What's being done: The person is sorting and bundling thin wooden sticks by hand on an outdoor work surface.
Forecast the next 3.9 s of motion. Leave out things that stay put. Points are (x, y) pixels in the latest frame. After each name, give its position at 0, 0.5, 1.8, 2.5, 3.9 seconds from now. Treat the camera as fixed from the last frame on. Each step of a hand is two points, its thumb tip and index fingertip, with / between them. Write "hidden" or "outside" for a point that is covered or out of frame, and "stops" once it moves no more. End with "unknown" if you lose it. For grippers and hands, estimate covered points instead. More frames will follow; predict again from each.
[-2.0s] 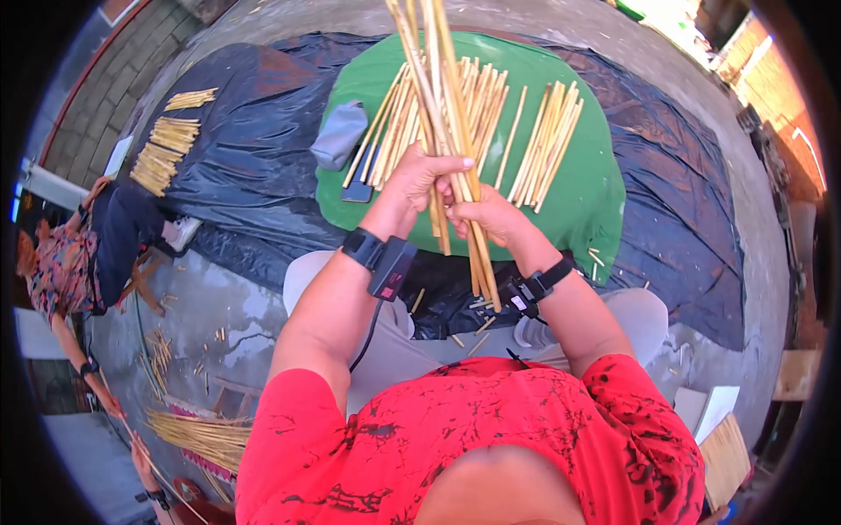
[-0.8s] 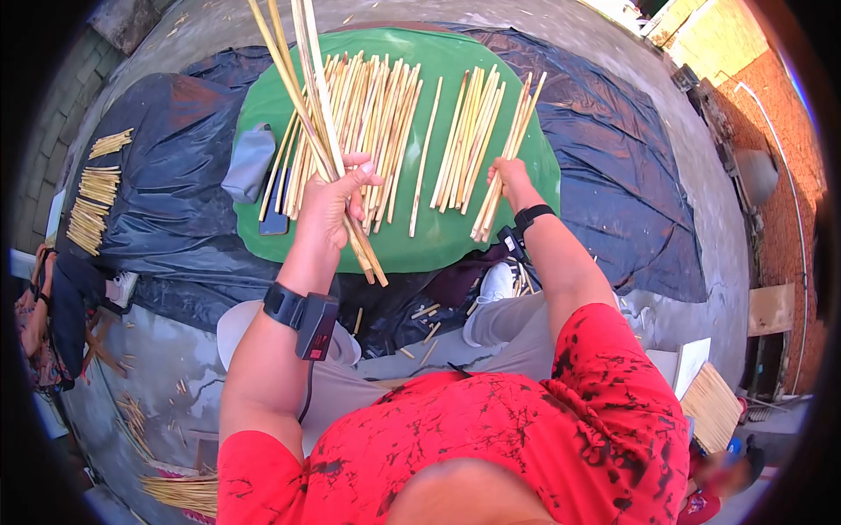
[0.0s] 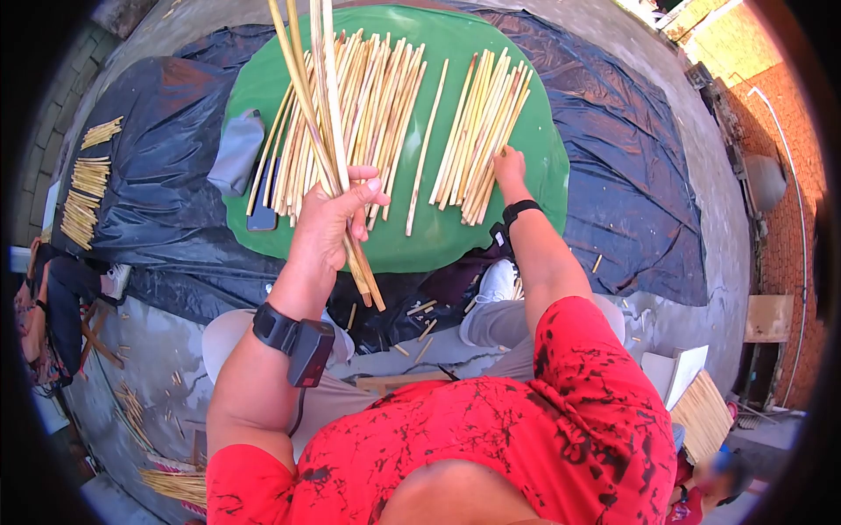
bundle of thin wooden sticks: (326, 147) (322, 158) (280, 179) (326, 159) (456, 200)
single pale wooden stick: (426, 147) (426, 147) (412, 130) hidden hidden
left hand: (372, 178)/(373, 169) (368, 176)/(368, 167) (318, 185)/(320, 175) (342, 174)/(355, 172) (468, 222)/(482, 212)
right hand: (496, 152)/(503, 147) (483, 157)/(497, 148) (422, 182)/(431, 191) (441, 138)/(445, 147) (479, 147)/(475, 157)

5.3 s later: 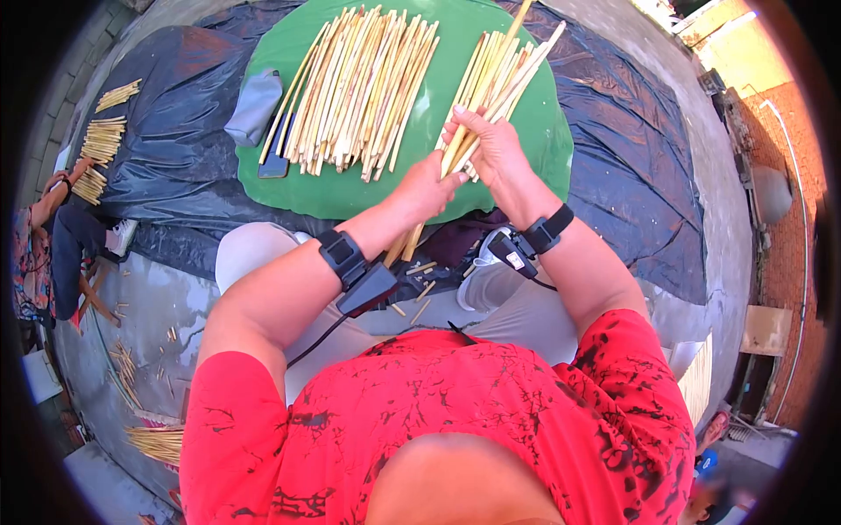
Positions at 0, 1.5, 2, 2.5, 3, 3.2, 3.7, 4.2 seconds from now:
bundle of thin wooden sticks: (470, 136) (380, 109) (341, 113) (344, 115) (342, 117) (325, 114) (366, 111) (488, 102)
single pale wooden stick: hidden hidden (460, 70) (482, 122) hidden hidden hidden hidden
left hand: (460, 181)/(451, 178) (403, 136)/(401, 137) (371, 121)/(370, 120) (367, 133)/(368, 131) (364, 128)/(364, 127) (350, 122)/(353, 121) (375, 127)/(367, 123) (405, 168)/(403, 159)
right hand: (451, 119)/(460, 114) (415, 164)/(415, 172) (427, 161)/(433, 167) (467, 162)/(474, 166) (403, 139)/(388, 159) (362, 170)/(349, 184) (367, 172)/(364, 190) (474, 115)/(470, 129)

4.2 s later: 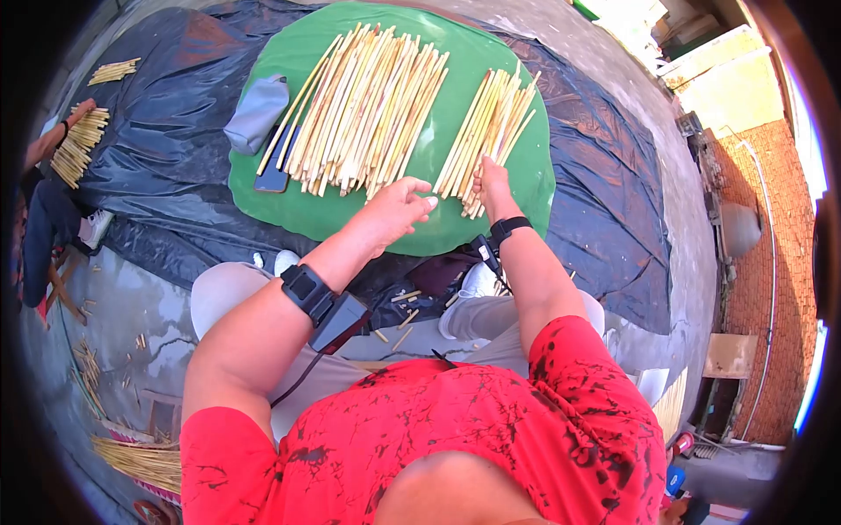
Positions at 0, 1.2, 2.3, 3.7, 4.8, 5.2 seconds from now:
small bunch of wooden sticks: hidden hidden hidden (408, 142) (431, 128) (431, 125)
left hand: (434, 198)/(427, 188) (353, 127)/(355, 120) (413, 209)/(424, 210) (412, 207)/(424, 208) (389, 179)/(395, 172) (415, 197)/(420, 192)
right hand: (486, 149)/(479, 161) (474, 178)/(491, 180) (401, 156)/(406, 158) (396, 145)/(401, 146) (412, 147)/(416, 148) (411, 156)/(414, 159)

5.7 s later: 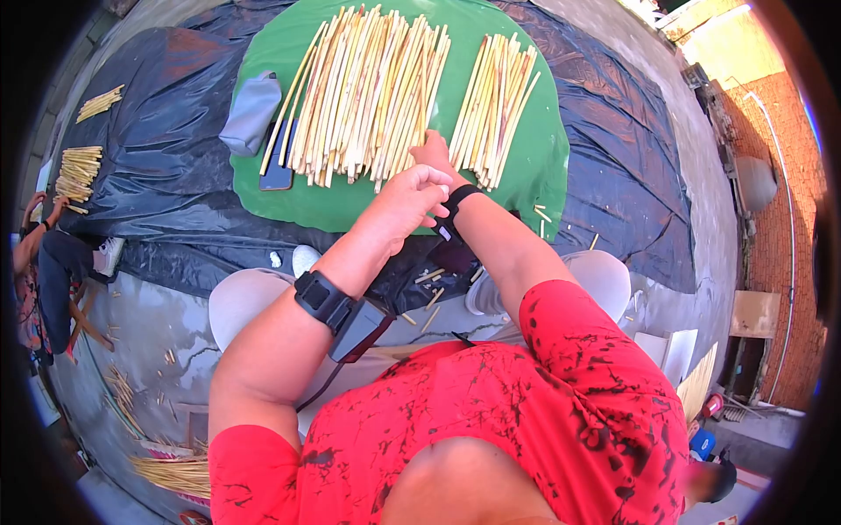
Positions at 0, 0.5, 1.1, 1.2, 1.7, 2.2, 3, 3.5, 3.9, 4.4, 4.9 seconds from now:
left hand: (445, 186)/(450, 181) (451, 185)/(453, 180) (448, 198)/(453, 196) (451, 208)/(457, 207) (457, 219)/(459, 221) (454, 223)/(456, 223) (455, 225)/(456, 226) (457, 225)/(457, 226) (455, 225)/(456, 228) (457, 226)/(459, 227) (472, 180)/(479, 180)
right hand: (413, 143)/(427, 129) (411, 150)/(422, 154) (395, 151)/(417, 155) (395, 148)/(418, 156) (403, 137)/(426, 136) (406, 142)/(421, 154) (400, 136)/(415, 141) (405, 144)/(424, 139) (415, 141)/(436, 137) (412, 145)/(431, 140) (430, 161)/(427, 165)

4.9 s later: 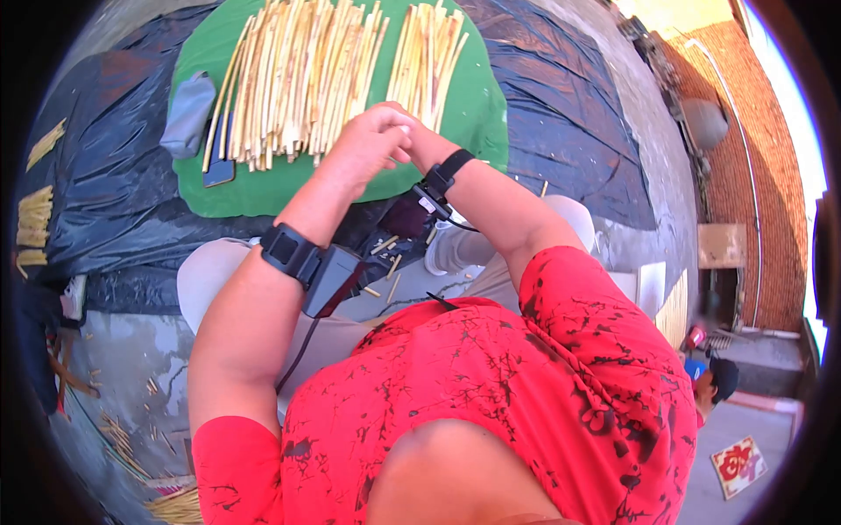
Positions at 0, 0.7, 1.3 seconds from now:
left hand: (405, 127)/(413, 127) (317, 83)/(317, 74) (281, 80)/(283, 79)
right hand: (364, 124)/(363, 129) (570, 200)/(568, 187) (584, 189)/(576, 177)

